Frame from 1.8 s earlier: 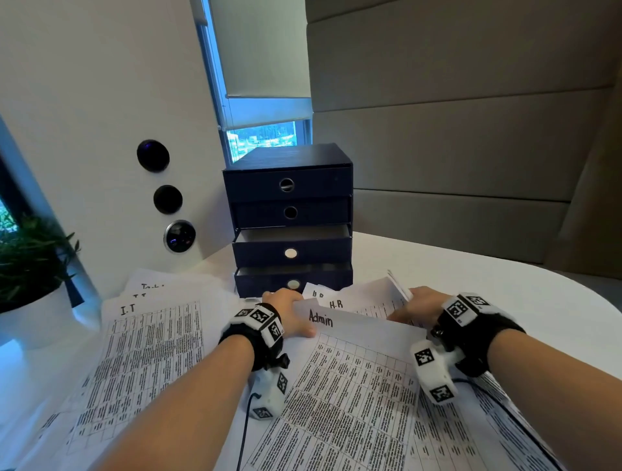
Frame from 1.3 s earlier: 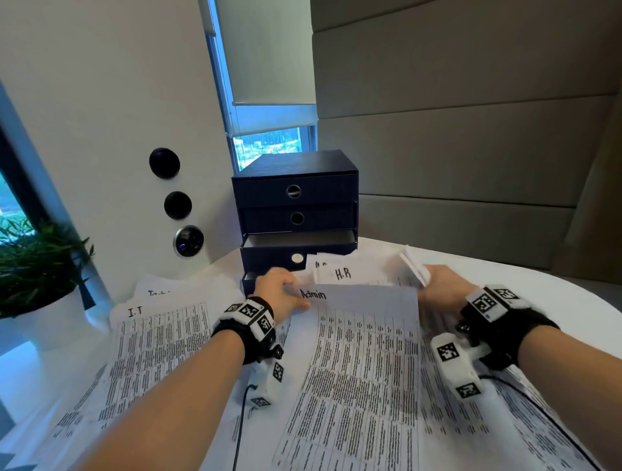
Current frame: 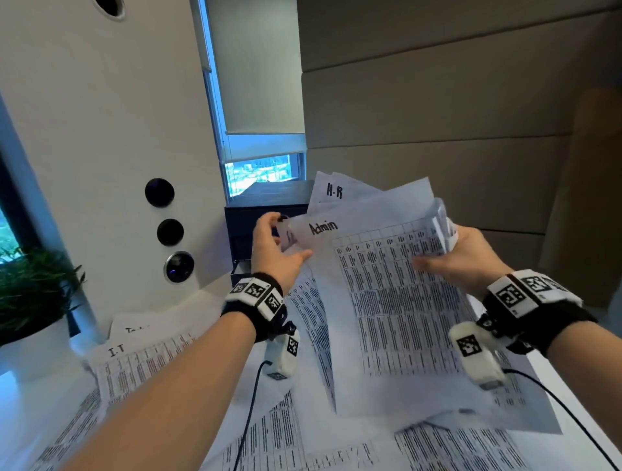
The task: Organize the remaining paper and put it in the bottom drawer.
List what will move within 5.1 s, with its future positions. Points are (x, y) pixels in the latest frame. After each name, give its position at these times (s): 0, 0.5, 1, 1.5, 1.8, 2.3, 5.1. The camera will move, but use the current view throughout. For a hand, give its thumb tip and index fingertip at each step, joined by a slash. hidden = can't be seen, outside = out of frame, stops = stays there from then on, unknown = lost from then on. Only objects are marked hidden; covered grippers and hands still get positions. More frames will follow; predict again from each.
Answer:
paper stack with Admin and H.R sheets: (389, 296) (413, 252) (365, 173) (325, 264) (334, 284) (330, 248) (303, 286)
left hand: (312, 249)/(281, 216) (319, 253)/(319, 241) (251, 157)/(255, 169) (272, 276)/(241, 232) (269, 281)/(236, 227) (258, 242)/(236, 222) (265, 263)/(251, 259)
right hand: (411, 261)/(410, 241) (440, 224)/(445, 195) (407, 130)/(414, 110) (351, 221)/(350, 192) (366, 241)/(355, 214) (359, 207)/(370, 173) (349, 305)/(341, 255)

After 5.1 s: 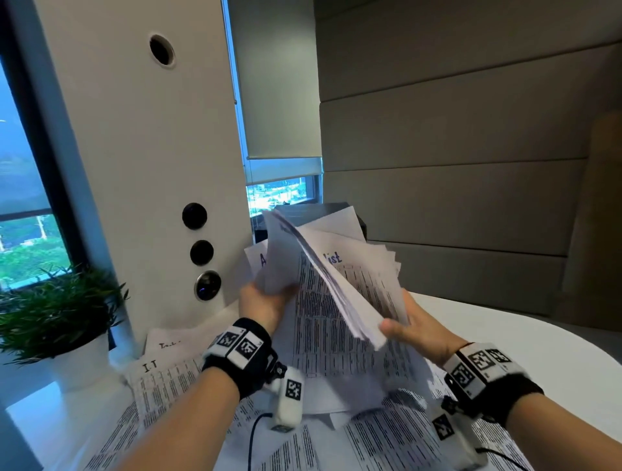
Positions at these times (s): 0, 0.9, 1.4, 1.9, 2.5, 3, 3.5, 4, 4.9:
paper stack with Admin and H.R sheets: (335, 306) (342, 314) (343, 296) (329, 293) (304, 299) (301, 303) (291, 310) (329, 320) (328, 292)
small bunch of printed sheets: (389, 437) (389, 437) (389, 437) (389, 437) (403, 446) outside outside outside hidden
left hand: (297, 283)/(284, 280) (310, 293)/(273, 268) (299, 268)/(284, 255) (296, 297)/(285, 297) (277, 304)/(266, 304) (275, 307)/(264, 312) (264, 317)/(254, 325) (295, 325)/(281, 335) (294, 299)/(285, 303)
right hand: (385, 324)/(370, 277) (386, 295)/(396, 273) (376, 271)/(375, 257) (396, 339)/(396, 317) (421, 417)/(441, 405) (409, 436)/(429, 416) (417, 429)/(432, 424) (479, 422)/(493, 418) (440, 261)/(429, 264)

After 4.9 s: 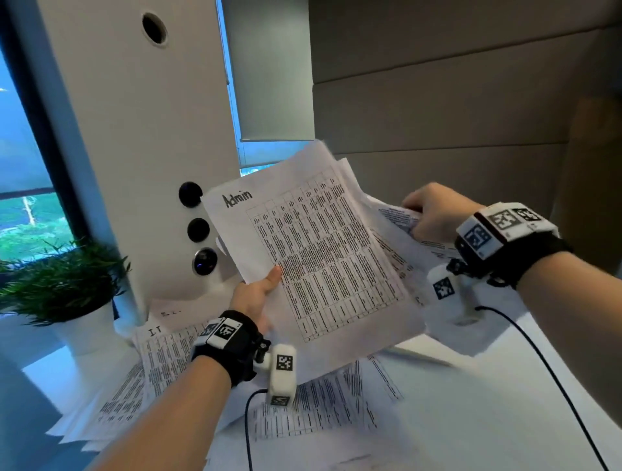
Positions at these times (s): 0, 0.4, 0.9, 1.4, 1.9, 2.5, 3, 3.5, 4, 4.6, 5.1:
paper stack with Admin and H.R sheets: (316, 260) (296, 255) (287, 253) (311, 282) (308, 280) (296, 274) (291, 254) (315, 307) (313, 308) (318, 312) (318, 313)
small bunch of printed sheets: (432, 272) (339, 183) hidden hidden hidden hidden hidden hidden hidden hidden hidden
left hand: (284, 266)/(276, 272) (260, 238)/(253, 242) (250, 248)/(218, 246) (277, 246)/(256, 239) (268, 245)/(228, 232) (254, 241)/(248, 239) (215, 252)/(204, 260) (257, 315)/(247, 299) (248, 305)/(245, 299) (253, 307)/(247, 300) (254, 304)/(249, 297)
right hand: (414, 229)/(404, 232) (358, 243)/(359, 221) (330, 274)/(336, 252) (338, 263)/(352, 237) (345, 268)/(360, 228) (337, 271)/(348, 237) (367, 255)/(374, 240) (371, 282)/(377, 238) (366, 251)/(355, 247) (378, 255)/(370, 260) (375, 254)/(352, 250)

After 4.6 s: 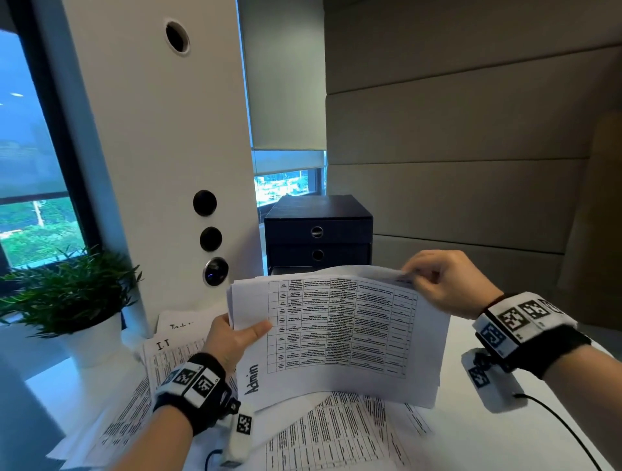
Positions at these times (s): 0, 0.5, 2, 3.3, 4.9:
paper stack with Admin and H.R sheets: (340, 333) (340, 335) (360, 286) (319, 227) (324, 272)
left hand: (270, 325)/(263, 317) (271, 322)/(265, 314) (315, 295)/(306, 280) (256, 217)/(265, 216) (279, 263)/(276, 269)
right hand: (407, 274)/(397, 279) (403, 273)/(378, 268) (377, 295)/(380, 281) (368, 211)/(361, 210) (361, 264)/(365, 267)

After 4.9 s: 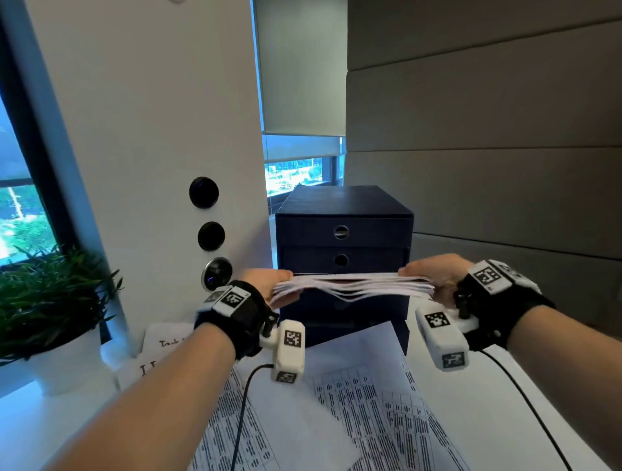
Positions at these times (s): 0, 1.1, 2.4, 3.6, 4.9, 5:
paper stack with Admin and IT sheets: (262, 422) (262, 422) (255, 426) (271, 417) (255, 401) (253, 405)
left hand: (293, 272)/(290, 278) (315, 284)/(300, 276) (208, 399)/(180, 391) (198, 425)/(188, 445) (175, 420)/(170, 408) (160, 396)/(149, 407)
right hand: (400, 277)/(404, 280) (393, 281)/(397, 285) (438, 414)/(469, 397) (445, 420)/(438, 398) (287, 397)/(300, 396) (290, 400)/(303, 400)

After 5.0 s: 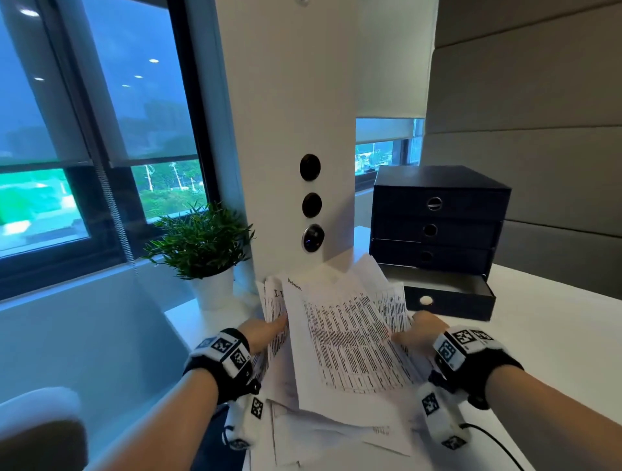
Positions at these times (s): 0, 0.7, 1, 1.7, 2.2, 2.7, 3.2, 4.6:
paper stack with Admin and IT sheets: (343, 345) (322, 357) (327, 361) (381, 237) (463, 286) (444, 297) (458, 291) (435, 281)
left hand: (290, 315)/(277, 325) (272, 306)/(248, 318) (277, 353)/(270, 338) (323, 253)/(308, 232) (418, 273)/(403, 254) (416, 264)/(403, 251) (417, 252)/(401, 238) (403, 242)/(386, 233)
right hand: (388, 334)/(398, 337) (361, 344)/(379, 344) (371, 352)/(376, 342) (452, 240)/(452, 227) (504, 272)/(508, 256) (495, 261)/(505, 245) (514, 261)/(529, 237) (478, 246)/(479, 233)

